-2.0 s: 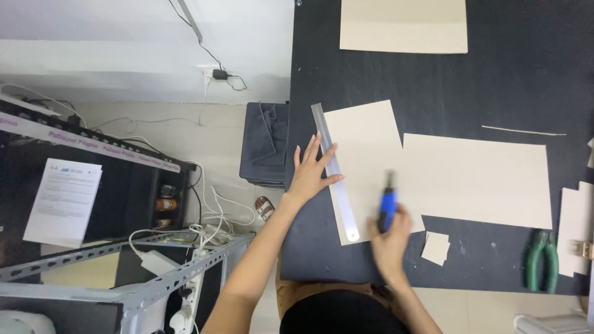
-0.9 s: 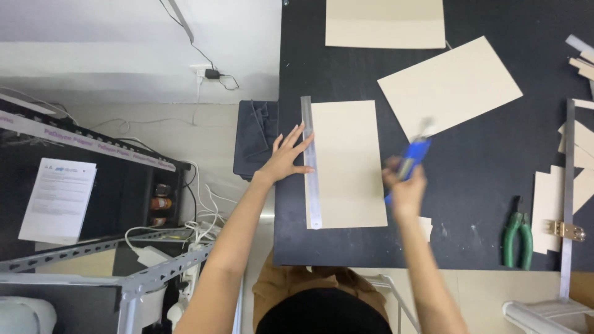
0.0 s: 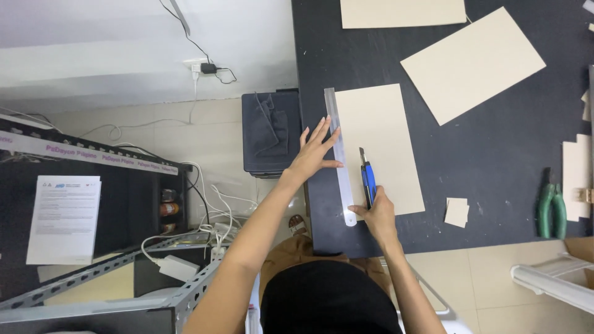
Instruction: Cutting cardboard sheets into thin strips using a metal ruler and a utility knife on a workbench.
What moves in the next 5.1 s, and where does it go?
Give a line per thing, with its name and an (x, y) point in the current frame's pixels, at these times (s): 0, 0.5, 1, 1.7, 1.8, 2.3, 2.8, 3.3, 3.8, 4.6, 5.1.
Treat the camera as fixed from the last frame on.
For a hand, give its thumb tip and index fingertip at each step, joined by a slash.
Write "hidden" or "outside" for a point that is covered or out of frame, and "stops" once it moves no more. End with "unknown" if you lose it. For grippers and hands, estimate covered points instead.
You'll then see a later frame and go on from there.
blue utility knife: (368, 180) (368, 181) (365, 179) (362, 180) (357, 185) (348, 193) (350, 192) (357, 193) (357, 193) (356, 194) (351, 118)
right hand: (352, 209)/(370, 198) (351, 210)/(371, 196) (351, 210)/(369, 196) (351, 211)/(368, 198) (346, 215)/(362, 203) (347, 219)/(358, 210) (347, 219)/(358, 209) (348, 221)/(359, 210) (349, 223)/(361, 212) (348, 223)/(359, 211) (350, 139)/(356, 125)

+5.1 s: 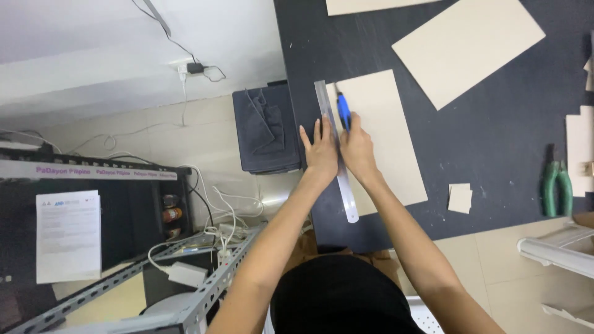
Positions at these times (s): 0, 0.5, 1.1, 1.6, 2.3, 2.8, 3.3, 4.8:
blue utility knife: (343, 110) (335, 103) (376, 240) (335, 100) (379, 239) (333, 96) (359, 191) (387, 233)
right hand: (345, 133)/(349, 117) (331, 121)/(333, 98) (394, 261)/(378, 229) (340, 122)/(337, 98) (386, 255)/(376, 228) (328, 116)/(333, 94) (370, 220)/(358, 189) (380, 250)/(400, 222)

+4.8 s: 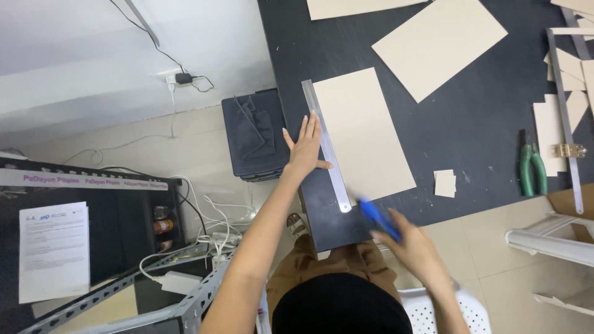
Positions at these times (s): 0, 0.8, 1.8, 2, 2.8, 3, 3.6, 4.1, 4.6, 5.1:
blue utility knife: (378, 219) (430, 167) (415, 152) (369, 137) (358, 178) (357, 181) (363, 183) (362, 183) stops
metal ruler: (326, 147) (387, 157) (369, 155) (333, 141) stops
thin cardboard strip: hidden (324, 147) (468, 133) stops
left hand: (332, 170)/(316, 118) (335, 154)/(291, 131) (339, 133)/(331, 114) (338, 127)/(327, 104) (337, 139)/(334, 110) stops
right hand: (373, 234)/(390, 208) (388, 194)/(407, 187) (379, 179)/(395, 170) (345, 164)/(357, 154) (348, 195)/(358, 192) (348, 197)/(358, 193) stops

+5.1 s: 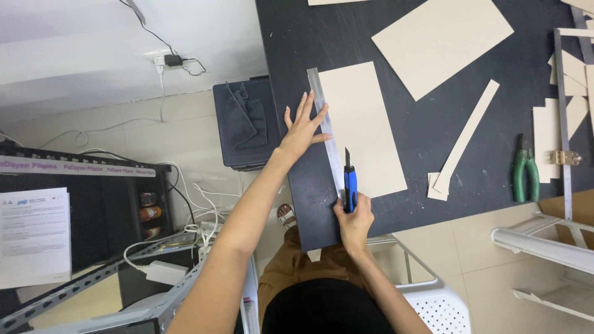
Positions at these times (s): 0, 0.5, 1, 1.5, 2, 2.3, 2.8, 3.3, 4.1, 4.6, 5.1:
blue utility knife: (350, 183) (353, 184) (358, 148) (327, 88) (358, 204) (362, 150) (327, 89) (372, 219) (337, 115) (382, 218) (326, 84)
left hand: (334, 139)/(329, 108) (332, 144)/(322, 111) (333, 162)/(321, 108) (331, 163)/(322, 109) (332, 161)/(321, 104) (329, 161)/(321, 109) stops
right hand: (340, 202)/(348, 197) (341, 203)/(350, 199) (346, 168)/(352, 167) (329, 106)/(325, 83) (367, 243)/(362, 201) (364, 168)/(360, 145) (326, 108)/(324, 85) (388, 236)/(372, 209) (340, 133)/(334, 113) (393, 234)/(380, 206) (325, 104)/(326, 81)

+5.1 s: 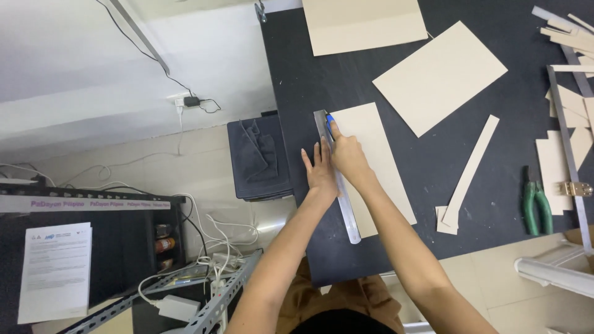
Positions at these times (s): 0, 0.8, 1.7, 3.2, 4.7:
blue utility knife: (331, 126) (347, 182) (474, 206) (368, 207) (368, 213)
metal ruler: (338, 177) (335, 178) (421, 178) (344, 170) (343, 168)
thin cardboard strip: hidden hidden (279, 173) (450, 174) (450, 174)
left hand: (336, 197)/(328, 149) (333, 182)/(321, 146) (280, 178)/(270, 166) (348, 174)/(340, 146) (347, 179)/(336, 140)
right hand: (331, 144)/(331, 124) (339, 213)/(355, 202) (423, 222)/(440, 220) (358, 224)/(369, 217) (360, 230)/(371, 225)

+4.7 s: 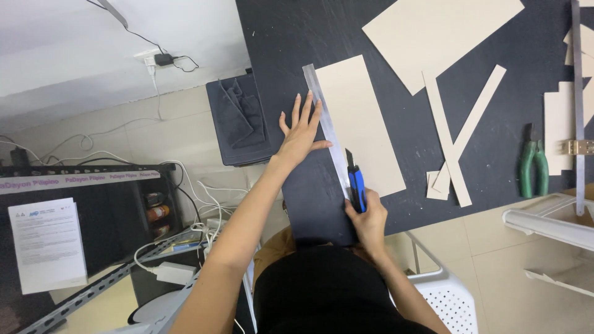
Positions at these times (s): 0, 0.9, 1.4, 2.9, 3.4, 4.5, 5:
blue utility knife: (355, 184) (361, 181) (355, 183) (361, 181) (359, 181) (364, 196) (333, 88)
left hand: (333, 147)/(322, 104) (334, 148)/(321, 104) (333, 148)/(321, 104) (336, 158)/(320, 104) (335, 161)/(319, 105) (335, 161)/(323, 106) (331, 159)/(322, 105)
right hand: (347, 201)/(358, 196) (346, 202)/(356, 196) (348, 201)/(356, 194) (348, 203)/(357, 198) (347, 202)/(357, 197) (388, 235)/(364, 193) (339, 110)/(336, 83)

